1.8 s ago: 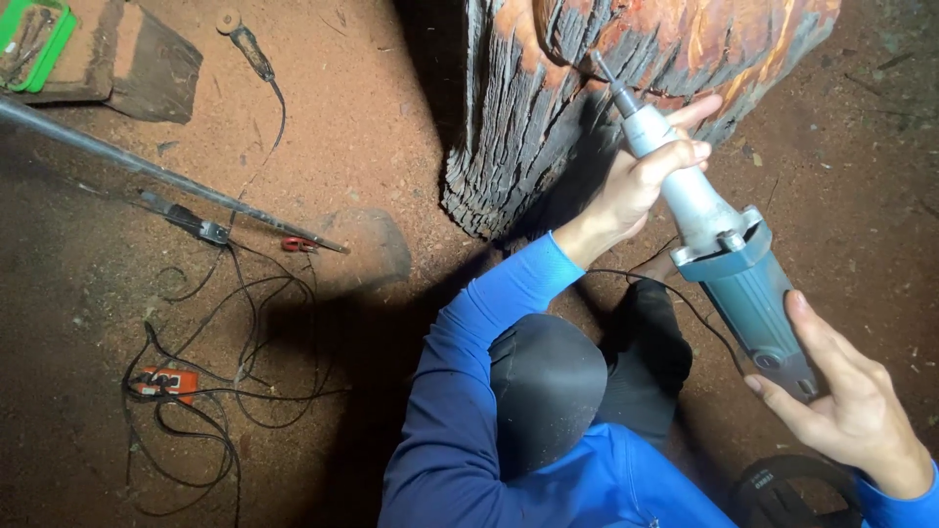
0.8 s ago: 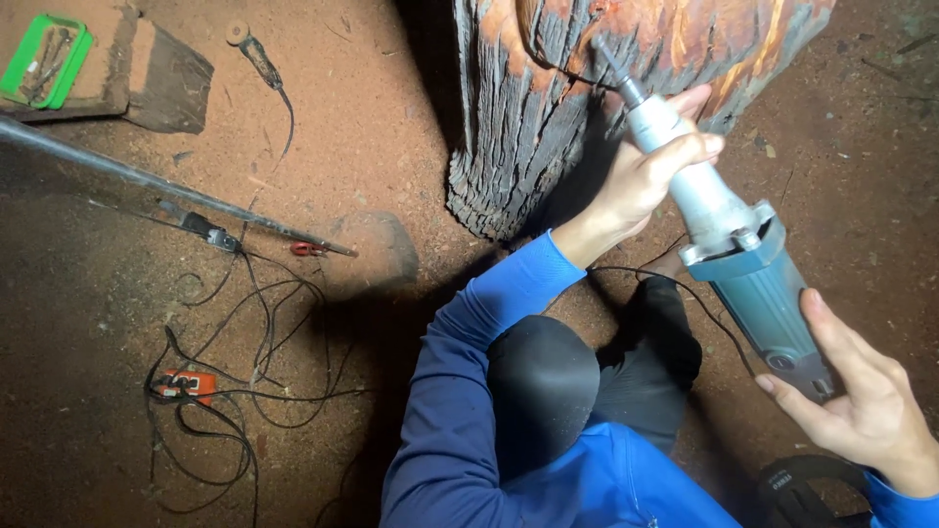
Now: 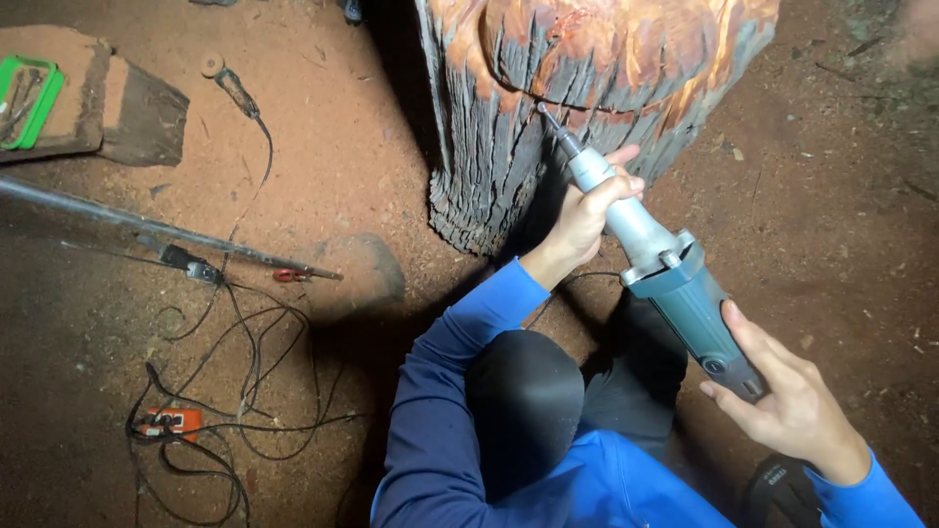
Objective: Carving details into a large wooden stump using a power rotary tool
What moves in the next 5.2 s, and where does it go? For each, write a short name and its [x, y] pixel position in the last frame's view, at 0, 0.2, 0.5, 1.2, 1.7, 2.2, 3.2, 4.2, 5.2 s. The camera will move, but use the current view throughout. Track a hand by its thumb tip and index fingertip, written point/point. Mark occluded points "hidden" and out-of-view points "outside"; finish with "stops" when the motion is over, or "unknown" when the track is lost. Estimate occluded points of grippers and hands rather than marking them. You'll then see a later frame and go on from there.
teal and silver rotary die grinder: [660, 264] [663, 262] [656, 264] [667, 264] [670, 265] [586, 279] [676, 339] [681, 294] [707, 284]
left hand: [633, 186]/[631, 195] [636, 185]/[642, 180] [625, 193]/[630, 147] [637, 191]/[629, 147] [642, 190]/[632, 146] [582, 201]/[595, 179] [664, 274]/[675, 259] [652, 212]/[658, 176] [665, 206]/[662, 200]
right hand: [712, 392]/[727, 309] [717, 394]/[731, 307] [717, 392]/[723, 309] [725, 395]/[736, 308] [722, 396]/[736, 310] [624, 398]/[632, 295] [716, 451]/[715, 357] [722, 409]/[737, 350] [762, 399]/[769, 330]

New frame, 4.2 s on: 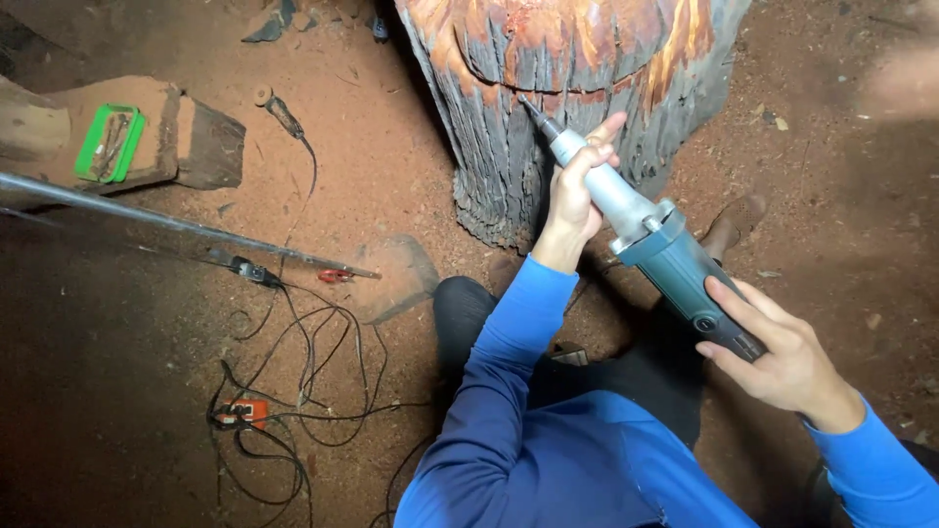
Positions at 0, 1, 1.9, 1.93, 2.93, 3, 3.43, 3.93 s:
teal and silver rotary die grinder: [648, 235] [675, 220] [688, 215] [691, 213] [697, 213] [698, 212] [702, 212] [626, 271]
left hand: [604, 154]/[617, 120] [618, 146]/[617, 142] [630, 141]/[622, 108] [630, 142]/[623, 121] [633, 143]/[631, 152] [630, 148]/[631, 158] [636, 146]/[635, 155] [637, 205]/[634, 206]
right hand: [710, 353]/[711, 285] [759, 341]/[749, 261] [779, 336]/[767, 256] [782, 336]/[769, 256] [795, 326]/[781, 250] [800, 324]/[782, 249] [800, 321]/[786, 249] [639, 373]/[657, 296]

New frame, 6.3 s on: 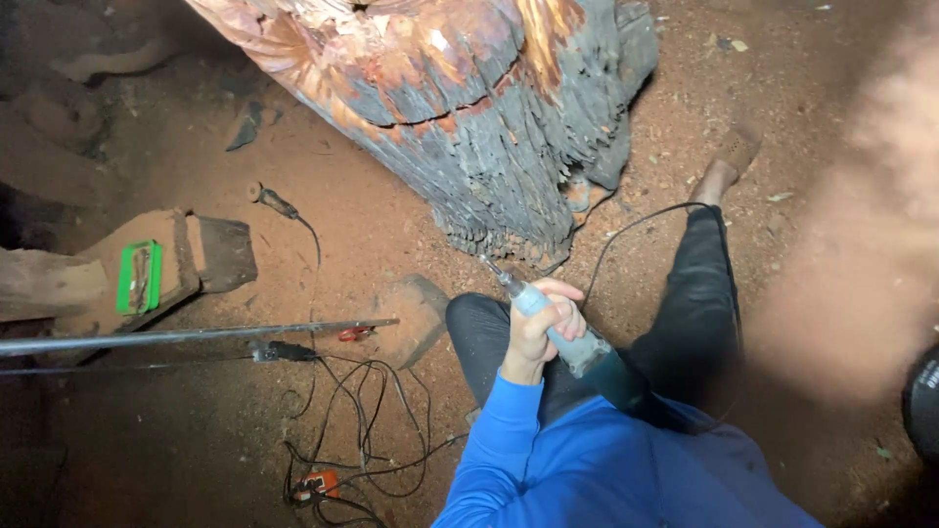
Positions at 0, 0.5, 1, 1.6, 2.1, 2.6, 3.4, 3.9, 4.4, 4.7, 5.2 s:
teal and silver rotary die grinder: [587, 356] [539, 314] [566, 224] [579, 257] [607, 222] [623, 178] [629, 169] [634, 171] stops
left hand: [567, 311]/[575, 296] [494, 264]/[500, 250] [505, 208]/[507, 200] [508, 233]/[507, 220] [513, 180]/[508, 168] [518, 151]/[523, 153] [519, 151]/[512, 103] [526, 148]/[532, 148] [533, 143]/[537, 149] stops

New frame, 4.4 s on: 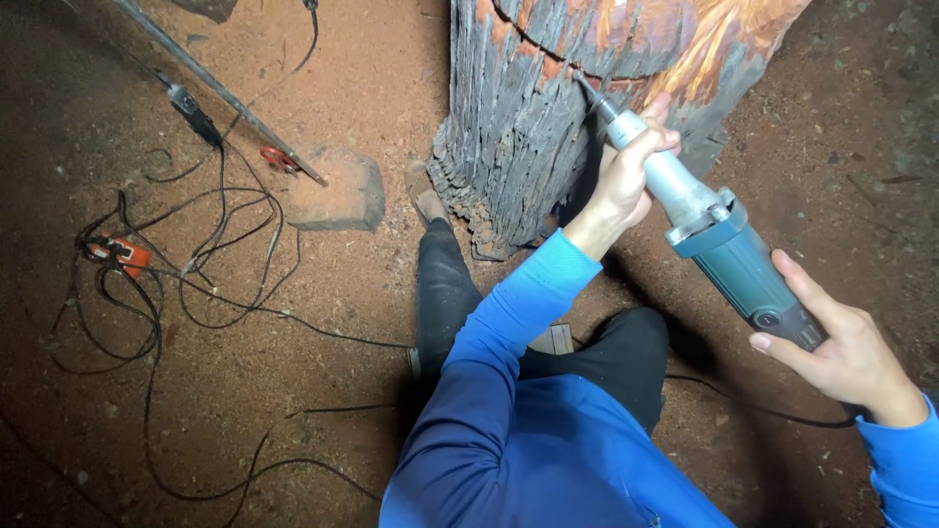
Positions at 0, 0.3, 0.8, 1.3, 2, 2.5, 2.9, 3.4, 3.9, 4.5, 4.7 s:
teal and silver rotary die grinder: [707, 223] [708, 223] [706, 224] [711, 225] [713, 220] [698, 201] [621, 201] [701, 225] [703, 219] [724, 209] [724, 206]
left hand: [668, 141]/[663, 149] [670, 142]/[663, 151] [669, 142]/[666, 148] [666, 146]/[676, 133] [669, 142]/[671, 144] [637, 154]/[635, 158] [589, 141]/[593, 148] [672, 143]/[666, 101] [671, 133]/[672, 129] [678, 134]/[688, 140] [673, 128]/[680, 134]
right hand: [765, 348]/[781, 256] [768, 347]/[784, 255] [765, 348]/[784, 257] [776, 347]/[787, 253] [778, 341]/[788, 249] [791, 279]/[778, 190] [661, 282]/[671, 197] [734, 333]/[753, 252] [739, 332]/[756, 243] [794, 318]/[786, 230] [799, 317]/[790, 224]

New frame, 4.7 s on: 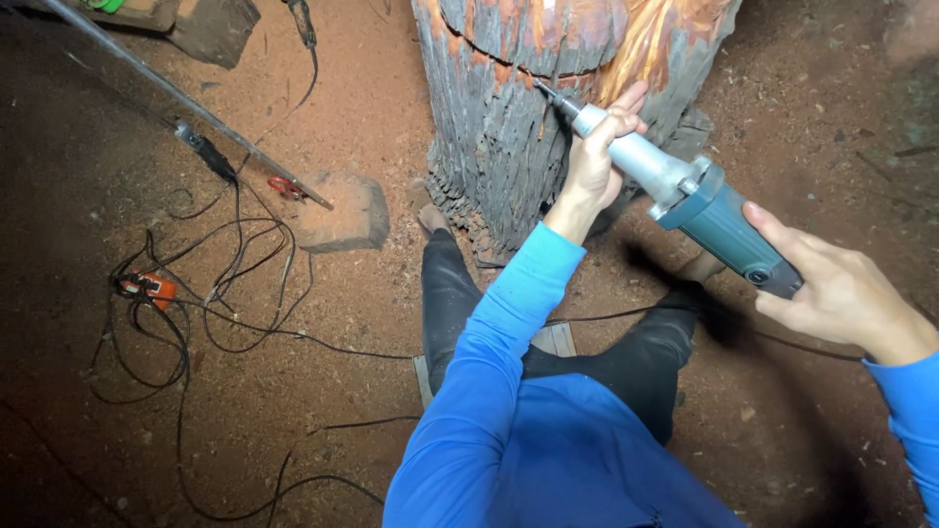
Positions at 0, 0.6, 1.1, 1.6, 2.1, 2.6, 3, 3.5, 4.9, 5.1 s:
left hand: [628, 122]/[636, 127] [631, 128]/[629, 141] [634, 129]/[632, 144] [640, 128]/[642, 141] [640, 131]/[642, 145] [650, 132]/[647, 142] [645, 126]/[646, 138] [641, 136]/[648, 145] [651, 126]/[653, 134] [648, 133]/[651, 142]
right hand: [777, 299]/[755, 205] [781, 300]/[759, 207] [782, 301]/[761, 208] [792, 304]/[769, 207] [798, 303]/[768, 206] [776, 307]/[765, 217] stops

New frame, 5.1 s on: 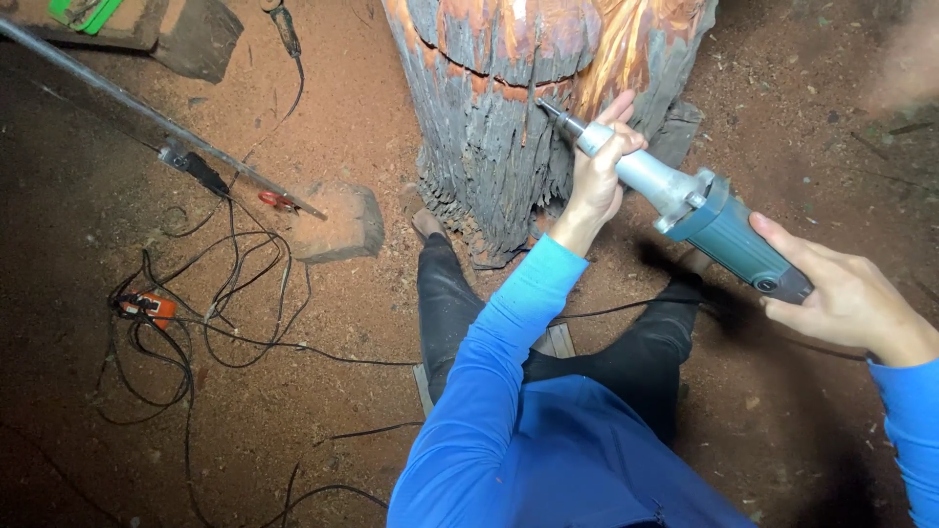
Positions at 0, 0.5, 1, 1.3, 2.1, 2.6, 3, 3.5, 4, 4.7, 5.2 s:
teal and silver rotary die grinder: [693, 207] [691, 209] [693, 209] [691, 211] [694, 209] [695, 205] [629, 248] [574, 259] [602, 251] [706, 183] [710, 188]
left hand: [637, 139]/[640, 147] [637, 141]/[639, 150] [637, 141]/[640, 147] [635, 144]/[634, 120] [638, 142]/[638, 151] [643, 135]/[641, 139] [619, 175]/[601, 141] [600, 178]/[571, 147] [631, 172]/[619, 162] [663, 126]/[652, 106] [665, 130]/[654, 107]
right hand: [784, 310]/[761, 216] [779, 314]/[759, 219] [784, 312]/[761, 217] [784, 312]/[759, 219] [787, 314]/[763, 217] [778, 313]/[763, 214] [653, 344]/[672, 260] [558, 347]/[602, 280] [586, 341]/[627, 272] [772, 263]/[773, 198] [778, 269]/[778, 201]

